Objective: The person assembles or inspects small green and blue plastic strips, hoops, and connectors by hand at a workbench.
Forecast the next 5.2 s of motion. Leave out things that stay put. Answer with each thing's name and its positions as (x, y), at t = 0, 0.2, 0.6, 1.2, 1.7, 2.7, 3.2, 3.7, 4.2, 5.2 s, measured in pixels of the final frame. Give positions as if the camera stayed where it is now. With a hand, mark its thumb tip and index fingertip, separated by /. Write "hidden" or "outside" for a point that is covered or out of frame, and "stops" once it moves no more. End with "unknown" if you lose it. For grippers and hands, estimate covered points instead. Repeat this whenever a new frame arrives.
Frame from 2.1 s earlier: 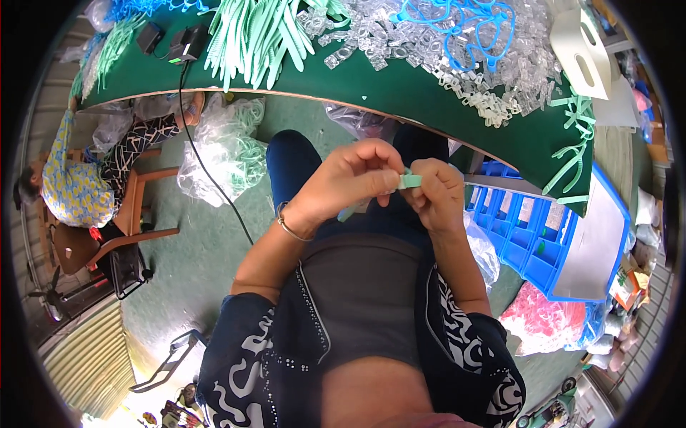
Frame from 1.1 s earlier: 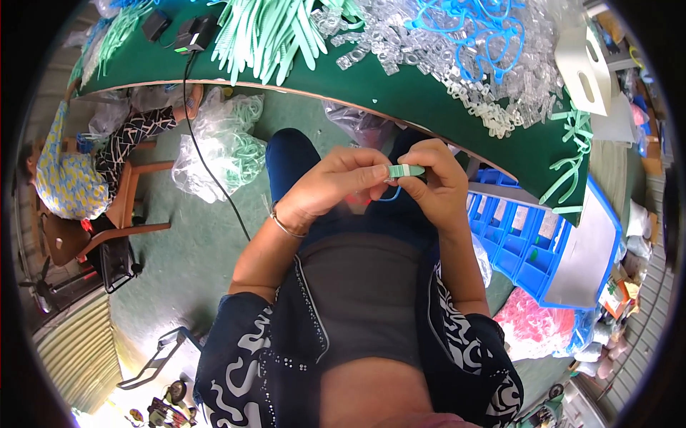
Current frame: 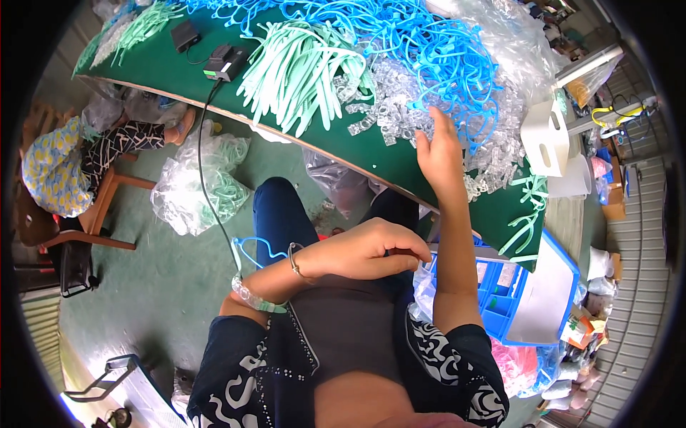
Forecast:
blue goggle frame with green straps attached: (251, 267) (255, 269) (254, 272) (263, 269) (281, 280) (275, 264) (270, 264) (271, 263) (272, 263) (266, 260)
blue goggle frame: hidden hidden (456, 116) (365, 193) (378, 208) (411, 225) (380, 208) (374, 211) (366, 215) (366, 213)
mint green strap: hidden hidden hidden hidden hidden (464, 224) (405, 241) (412, 247) (408, 250) (402, 253)
left hand: (417, 264)/(427, 259) (416, 260)/(427, 257) (405, 241)/(417, 239) (338, 150)/(363, 152) (357, 171)/(378, 173) (402, 213)/(413, 214) (399, 223)/(406, 208) (398, 231)/(410, 215) (393, 236)/(406, 215) (391, 232)/(401, 219)
right hand: (420, 130)/(433, 107) (405, 123)/(425, 101) (428, 117)/(436, 106) (382, 238)/(381, 230) (490, 213)/(494, 208) (466, 227)/(465, 219) (409, 223)/(404, 220) (413, 228)/(406, 227) (407, 226)/(401, 227) (412, 225)/(405, 221)

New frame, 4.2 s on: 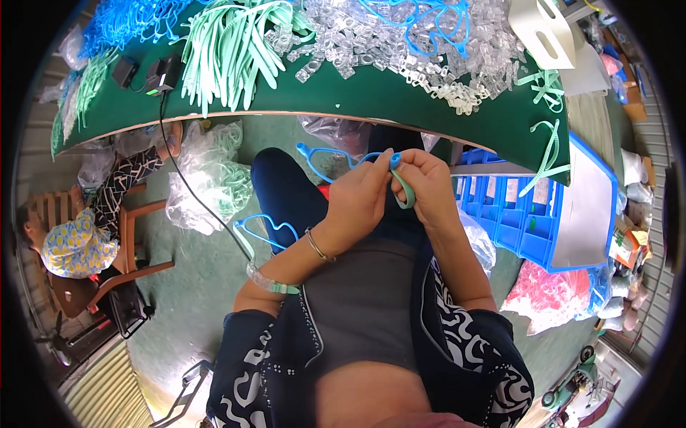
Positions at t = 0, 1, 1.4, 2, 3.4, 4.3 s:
blue goggle frame with green straps attached: (258, 246) (256, 244) (249, 245) (252, 244) (311, 221) (319, 217)
blue goggle frame: (345, 163) (348, 159) (379, 179) (393, 187) (415, 166) (418, 142)
mint green strap: (407, 189) (403, 194) (389, 206) (408, 161) (474, 112) (446, 122)
small white strap clip: hidden hidden hidden hidden (423, 85) (429, 106)
left hand: (385, 177)/(392, 150) (383, 173)/(390, 155) (387, 198)/(391, 195) (394, 178)/(400, 180) (426, 102)/(428, 96) (423, 104)/(425, 102)
right hand: (399, 162)/(393, 164) (405, 158)/(397, 156) (408, 184)/(399, 185) (416, 146)/(401, 150) (473, 118)/(468, 114) (444, 121)/(445, 120)

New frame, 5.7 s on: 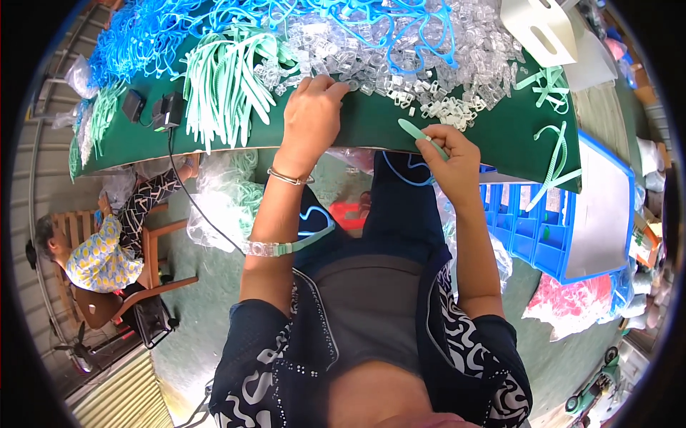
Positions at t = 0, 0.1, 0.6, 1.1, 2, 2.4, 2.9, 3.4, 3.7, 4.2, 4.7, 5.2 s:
blue goggle frame with green straps attached: (298, 238) (300, 235) (298, 246) (297, 257) (281, 264) (282, 264) (282, 265) (279, 264) (279, 265) stops
blue goggle frame: (408, 169) (412, 168) (409, 168) (409, 168) (381, 216) (385, 204) (375, 224) hidden hidden hidden (380, 193) (375, 169)
mint green strap: (424, 139) (427, 138) (427, 139) (427, 138) (393, 185) (407, 179) (395, 190) (394, 189) (392, 192) (388, 199) (384, 185) (378, 193)
small white strap clip: (428, 138) (430, 137) (430, 138) (430, 136) hidden hidden hidden hidden hidden (382, 197) (383, 186) (382, 192)
clear plastic buckle: hidden hidden (356, 113) (362, 115) (377, 165) (384, 169) (376, 176) (370, 195) (364, 204) (366, 211) (363, 204) (360, 197)
left hand: (333, 98)/(347, 86) (328, 99)/(340, 85) (344, 113)/(357, 102) (360, 126)/(360, 112) (360, 152)/(375, 173) (379, 167)/(381, 164) (373, 173)/(378, 163) (369, 181)/(376, 175) (368, 182)/(370, 184) (363, 190)/(366, 197) (375, 188)/(378, 193) (385, 202)/(383, 182)
right hand: (421, 141)/(425, 132) (422, 141)/(426, 132) (423, 142)/(426, 132) (423, 141)/(426, 130) (391, 181)/(388, 172) (395, 175)/(399, 165) (403, 174)/(397, 179) (384, 197)/(382, 178) (382, 202)/(381, 186) (383, 202)/(382, 189) (395, 186)/(402, 176) (391, 189)/(393, 190)

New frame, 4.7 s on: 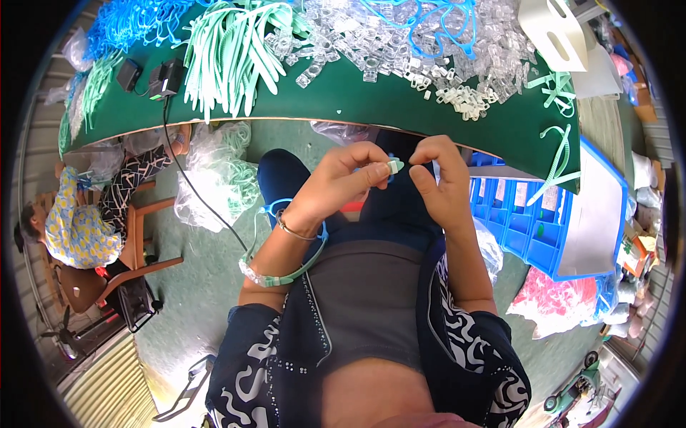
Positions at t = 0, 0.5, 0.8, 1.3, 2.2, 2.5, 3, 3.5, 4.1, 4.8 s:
blue goggle frame with green straps attached: (279, 244) (274, 246) (273, 246) (277, 251) (277, 248) (275, 250) (265, 255) (263, 245) (268, 250) (253, 262)
blue goggle frame: (390, 173) (386, 148) (386, 148) (385, 148) (381, 181) (382, 161) (371, 212) (361, 178) (351, 180) (311, 149)
mint green strap: (394, 166) (389, 173) (390, 173) (390, 163) (388, 163) (384, 164) (333, 146) (337, 174) (341, 204) (298, 189)
small white strap clip: (393, 166) (393, 173) (384, 173) (385, 163) (386, 163) (385, 164) (297, 127) hidden hidden hidden
clear plastic buckle: (372, 183) (369, 176) (364, 175) hidden hidden hidden (264, 128) (339, 151) (333, 153) (288, 158)
left hand: (386, 168)/(388, 173) (395, 183)/(395, 162) (392, 183)/(391, 166) (371, 160)/(375, 167) (364, 156)/(372, 160) (366, 156)/(371, 154) (264, 122)/(267, 109) (355, 149)/(360, 164) (344, 157)/(355, 135) (299, 148)/(305, 131)
right hand: (407, 168)/(414, 158) (402, 169)/(403, 171) (408, 168)/(405, 174) (396, 166)/(404, 145) (395, 163)/(400, 152) (392, 166)/(399, 156) (382, 188)/(382, 179) (305, 252)/(313, 236) (284, 72)/(273, 75) (324, 151)/(316, 146)

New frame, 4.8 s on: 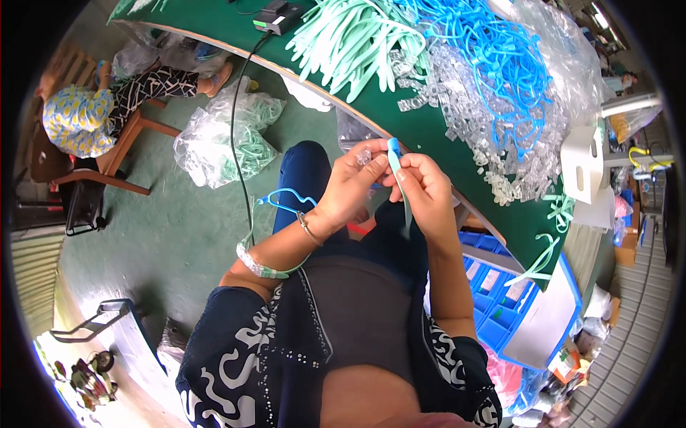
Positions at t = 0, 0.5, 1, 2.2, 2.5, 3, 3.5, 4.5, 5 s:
blue goggle frame with green straps attached: (274, 231) (278, 231) (280, 231) (279, 229) (292, 232) (321, 234) (335, 236) (368, 227) (372, 224)
blue goggle frame: (388, 163) (369, 169) (374, 161) (404, 213) (407, 240) (430, 258) (432, 250) (451, 219) (462, 221)
mint green strap: (352, 188) (333, 163) (335, 157) (390, 186) (405, 216) (427, 269) hidden hidden hidden
clear plastic buckle: (364, 158) (376, 178) (391, 196) (392, 214) (398, 219) (427, 233) (438, 226) (457, 196) (466, 182)
mint green strap: (402, 184) (409, 211) (403, 222) (403, 230) (433, 218) (479, 234) (469, 217) (491, 210) (483, 200)
small white strap clip: hidden hidden hidden hidden hidden hidden hidden (476, 155) (484, 190)
left hand: (381, 156)/(390, 145) (395, 181)/(399, 170) (396, 192)/(410, 176) (402, 221)/(404, 219) (412, 229)/(411, 231) (440, 246)/(434, 252) (447, 238)/(439, 240) (472, 171)/(474, 164) (476, 188)/(481, 184)
right hand: (401, 171)/(395, 163) (408, 179)/(400, 179) (412, 186)/(404, 186) (424, 216)/(417, 217) (442, 207)/(442, 206) (510, 221)/(497, 223) (473, 221)/(459, 224) (491, 217)/(482, 216) (488, 208)/(476, 214)

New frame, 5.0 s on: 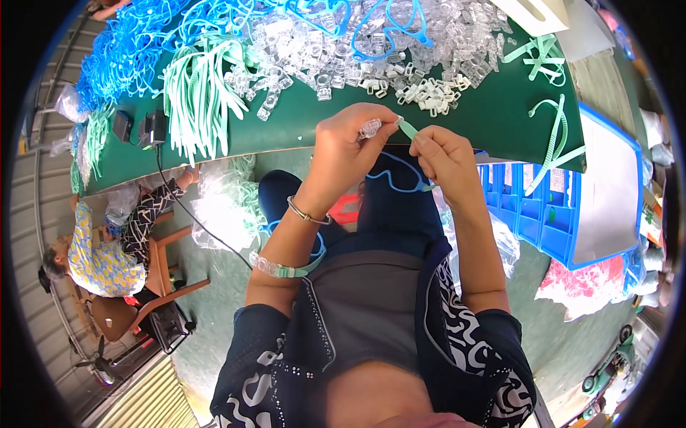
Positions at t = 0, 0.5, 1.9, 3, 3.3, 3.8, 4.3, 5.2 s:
blue goggle frame with green straps attached: (287, 253) (287, 254) (277, 270) (275, 272) (274, 275) (275, 275) (277, 272) (272, 271)
blue goggle frame: (399, 173) (397, 183) (380, 210) (370, 228) (369, 231) (369, 233) (378, 212) hidden
clear plastic buckle: (370, 129) (367, 152) (357, 156) (358, 174) (355, 177) (368, 183) (371, 184) (349, 214)
mint green strap: (409, 131) (403, 144) (399, 158) (378, 182) (377, 183) (380, 184) (385, 187) (380, 199)
small white strap clip: (399, 120) (403, 145) (411, 165) hidden hidden hidden hidden (373, 197)
left hand: (388, 125)/(389, 117) (390, 147)/(392, 137) (361, 162)/(376, 155) (345, 166)/(355, 178) (339, 171)/(355, 182) (352, 174)/(366, 183) (369, 185)/(374, 177) (352, 190)/(357, 197)
right hand: (420, 135)/(414, 151) (411, 149)/(408, 163) (406, 171)/(403, 157) (378, 189)/(377, 175) (379, 192)/(379, 176) (378, 194)/(378, 179) (395, 185)/(395, 191) (374, 202)/(373, 188)

